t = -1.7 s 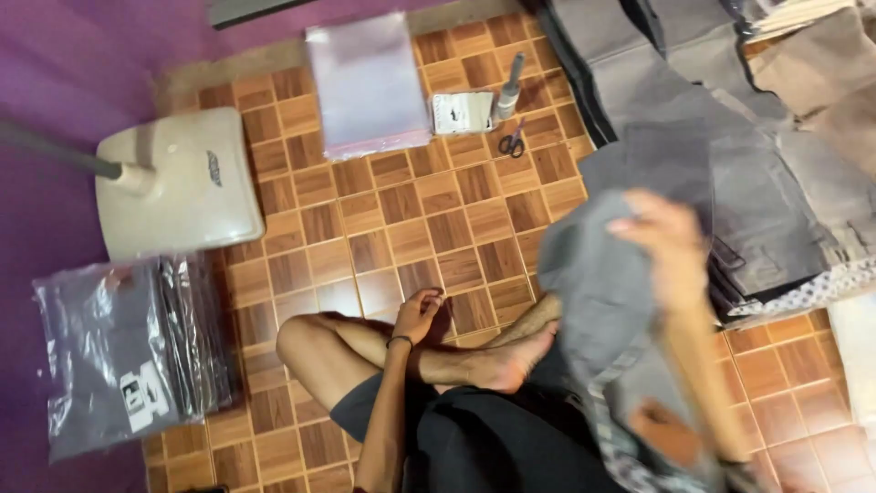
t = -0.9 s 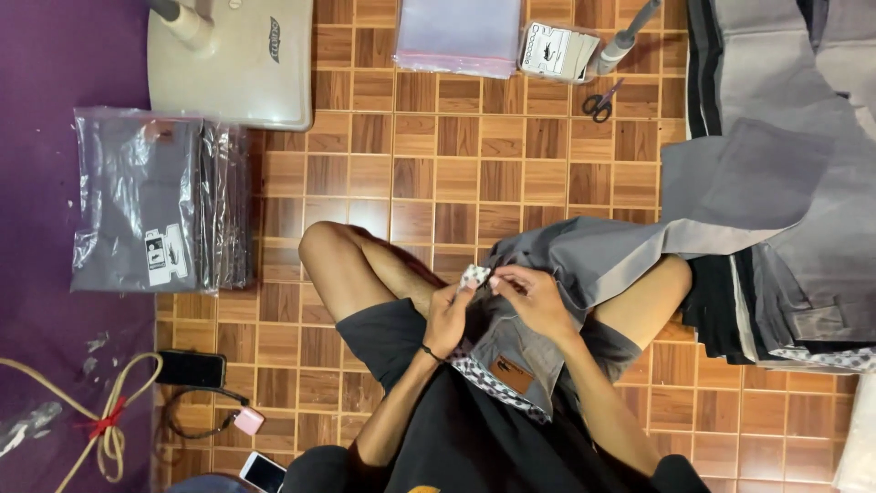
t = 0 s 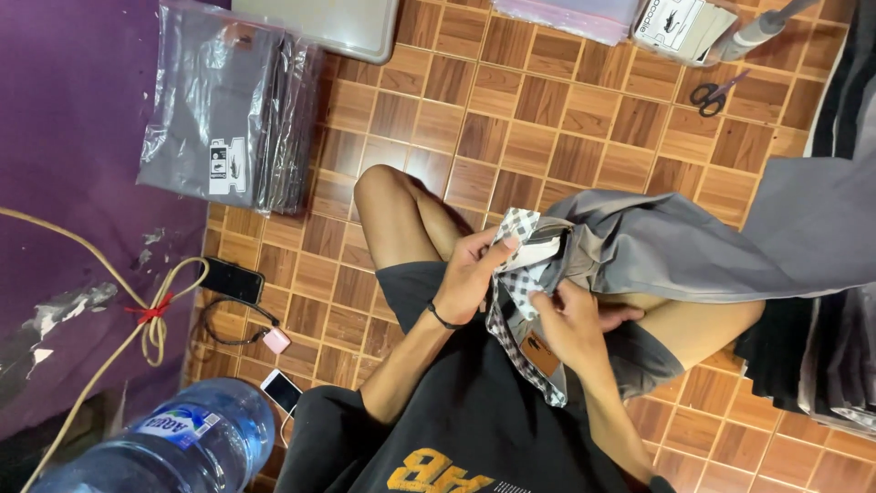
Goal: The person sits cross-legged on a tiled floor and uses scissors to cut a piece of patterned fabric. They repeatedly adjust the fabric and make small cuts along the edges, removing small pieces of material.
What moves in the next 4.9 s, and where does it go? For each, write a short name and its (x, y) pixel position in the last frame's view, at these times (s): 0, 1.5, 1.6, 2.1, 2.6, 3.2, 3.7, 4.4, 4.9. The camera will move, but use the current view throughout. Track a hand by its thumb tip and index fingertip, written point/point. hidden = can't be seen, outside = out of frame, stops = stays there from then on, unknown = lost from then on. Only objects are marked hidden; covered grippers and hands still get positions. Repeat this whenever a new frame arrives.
gray trousers with checkered waistband: (602, 253) (627, 232) (626, 229) (612, 229) (614, 232) (615, 233) (593, 217) (585, 221) (581, 215)
left hand: (517, 238)/(526, 233) (556, 250)/(565, 245) (549, 239)/(556, 245) (553, 257)/(527, 239) (519, 237)/(523, 250) (494, 205)/(512, 227) (484, 206)/(517, 217) (459, 195)/(480, 211) (428, 183)/(443, 200)
right hand: (536, 297)/(534, 304) (638, 294)/(653, 220) (644, 276)/(684, 221) (634, 256)/(637, 244) (661, 257)/(657, 256) (701, 250)/(700, 241) (609, 266)/(614, 249) (552, 307)/(567, 298) (617, 311)/(625, 305)

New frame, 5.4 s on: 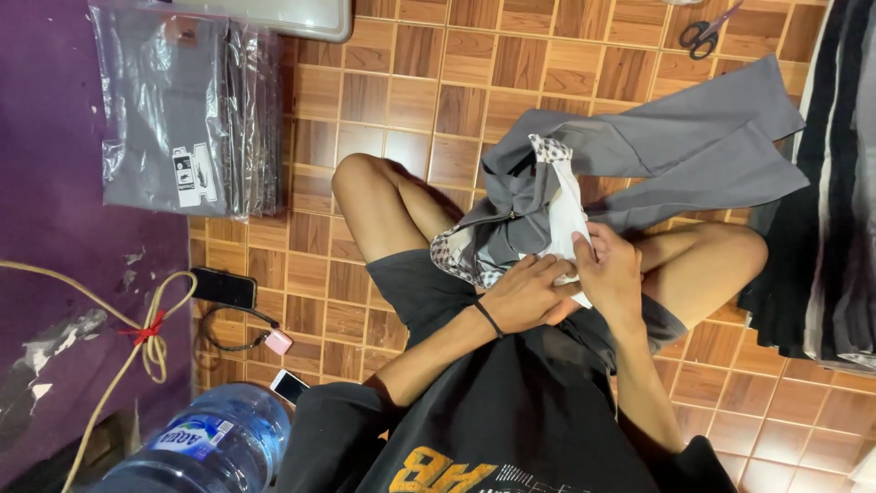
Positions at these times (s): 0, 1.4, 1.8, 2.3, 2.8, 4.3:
gray trousers with checkered waistband: (568, 185) (579, 186) (573, 180) (573, 177) (574, 178) (612, 134)
left hand: (569, 299)/(577, 288) (550, 277)/(561, 258) (561, 268)/(566, 265) (553, 248)/(552, 245) (551, 245)/(554, 251) (532, 221)/(531, 215)
right hand: (571, 239)/(575, 231) (613, 230)/(611, 223) (603, 232)/(594, 220) (558, 258)/(567, 248) (549, 255)/(558, 250) (664, 72)/(684, 50)

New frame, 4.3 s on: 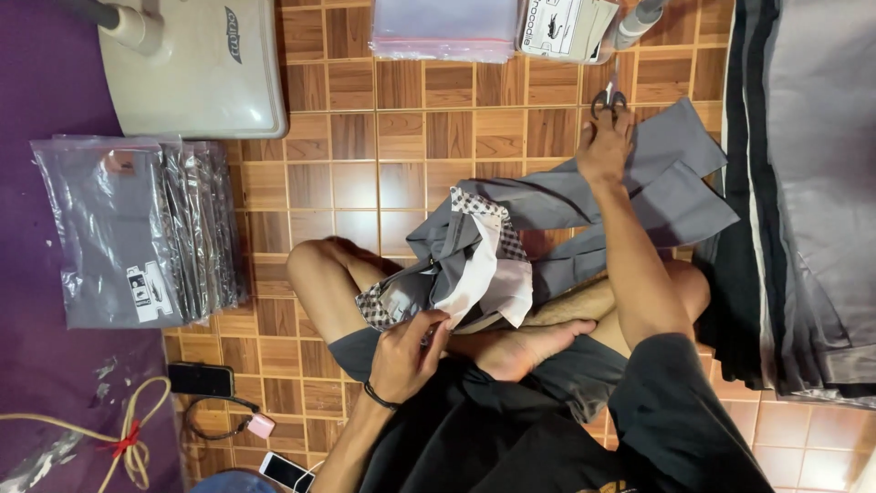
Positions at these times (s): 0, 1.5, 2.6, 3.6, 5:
gray trousers with checkered waistband: (513, 233) (458, 310) (463, 299) (480, 290) (499, 261)
black-handled scissors: (609, 96) (527, 329) (459, 381) (471, 366) (535, 283)
left hand: (450, 327)/(449, 320) (440, 359)/(435, 339) (448, 346)/(449, 343) (456, 342)/(454, 333) (526, 379)/(531, 356)
right hand: (581, 131)/(596, 109) (534, 335)/(537, 293) (492, 372)/(479, 355) (499, 354)/(486, 339) (524, 285)/(529, 270)

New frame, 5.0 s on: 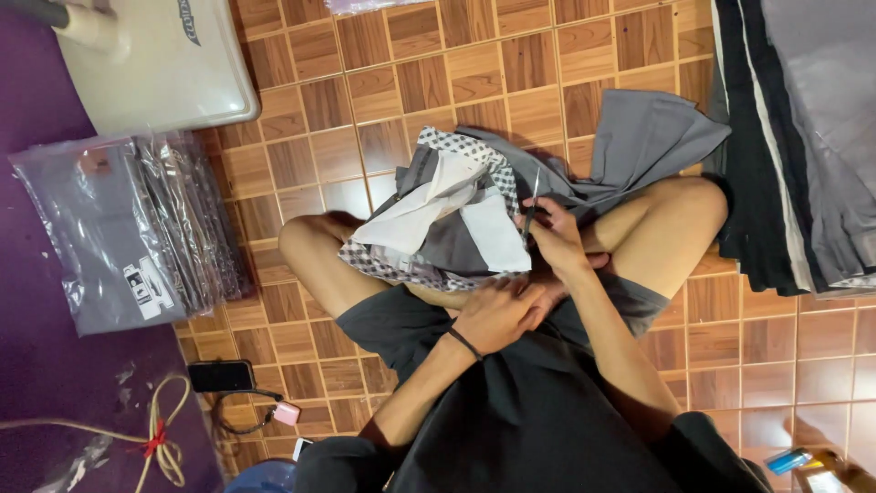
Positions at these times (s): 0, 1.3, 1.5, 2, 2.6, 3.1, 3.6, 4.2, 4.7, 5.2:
gray trousers with checkered waistband: (493, 199) (534, 202) (518, 200) (508, 217) (508, 211) (500, 215) (491, 211) (498, 213) (500, 214) (510, 217)
black-handled scissors: (531, 208) (668, 175) (640, 182) (627, 191) (610, 201) (566, 236) (488, 256) (646, 186) (738, 204) (623, 208)
left hand: (534, 307)/(537, 283) (430, 257)/(431, 244) (410, 255)/(418, 221) (416, 258)/(423, 260) (452, 257)/(448, 246) (447, 255)/(439, 263) (451, 256)/(455, 282) (436, 263)/(430, 291) (439, 270)/(441, 290) (454, 272)/(443, 300)
right hand: (522, 219)/(526, 203) (666, 199)/(639, 168) (632, 204)/(617, 183) (612, 208)/(608, 191) (594, 219)/(595, 202) (563, 233)/(563, 211) (479, 263)/(486, 246) (605, 194)/(628, 179) (724, 212)/(732, 185) (605, 219)/(609, 199)

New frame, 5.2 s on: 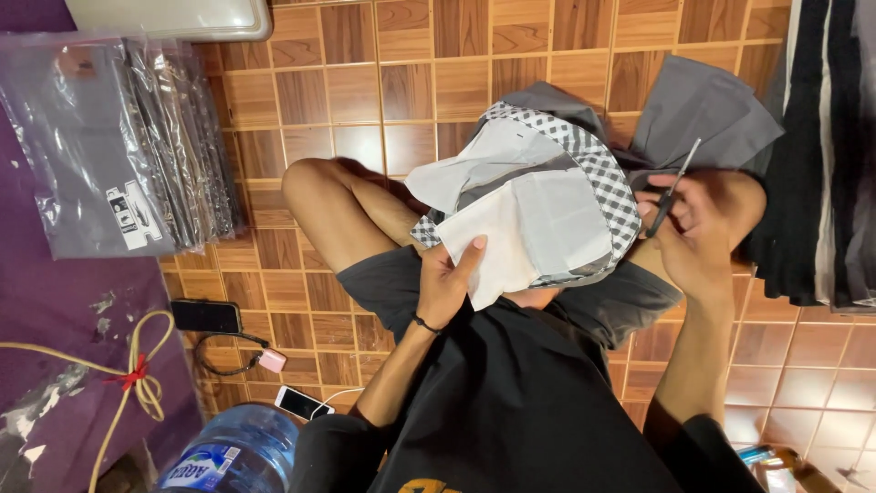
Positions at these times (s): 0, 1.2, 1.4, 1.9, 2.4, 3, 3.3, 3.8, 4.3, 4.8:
black-handled scissors: (671, 194) (676, 252) (644, 250) (682, 222) (643, 238) (630, 232) (504, 262) (662, 212) (655, 206) (684, 174)
left hand: (480, 240)/(464, 269) (488, 214)/(497, 200) (479, 225)/(481, 211) (484, 221)/(482, 217) (491, 228)/(479, 223) (467, 221)/(466, 220) (365, 210)/(359, 192) (425, 210)/(431, 198) (491, 242)/(470, 208) (538, 290)/(529, 235)
right hand: (649, 204)/(656, 183) (636, 266)/(655, 256) (608, 261)/(628, 249) (649, 223)/(668, 214) (614, 236)/(634, 243) (598, 244)/(621, 231) (482, 270)/(493, 252) (623, 220)/(642, 203) (624, 212)/(637, 203) (640, 185)/(661, 174)

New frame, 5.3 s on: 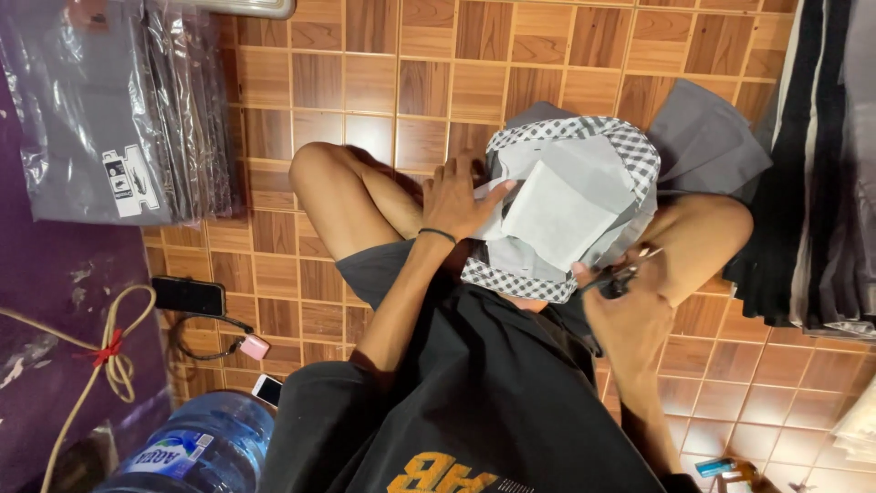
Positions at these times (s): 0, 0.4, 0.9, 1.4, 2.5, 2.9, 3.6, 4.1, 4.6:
gray trousers with checkered waistband: (575, 199) (574, 179) (485, 216) (515, 202) (567, 190) (578, 191) (529, 192) (548, 214) (548, 200)
black-handled scissors: (623, 273) (657, 254) (681, 239) (613, 230) (672, 203) (596, 236) (615, 260) (701, 178) (775, 225)
left hand: (513, 186)/(476, 154) (504, 175)/(485, 173) (375, 284)/(360, 336) (488, 278)/(517, 257) (478, 258)/(462, 218) (603, 177)/(605, 119) (474, 119)/(484, 118) (496, 173)/(484, 183) (469, 157)/(496, 161)
right hand: (584, 257)/(629, 262) (615, 246)/(639, 233) (652, 265)/(631, 228) (586, 255)/(614, 199) (650, 205)/(692, 186) (588, 240)/(617, 201) (627, 242)/(639, 237) (655, 200)/(688, 167) (708, 194)/(758, 200)

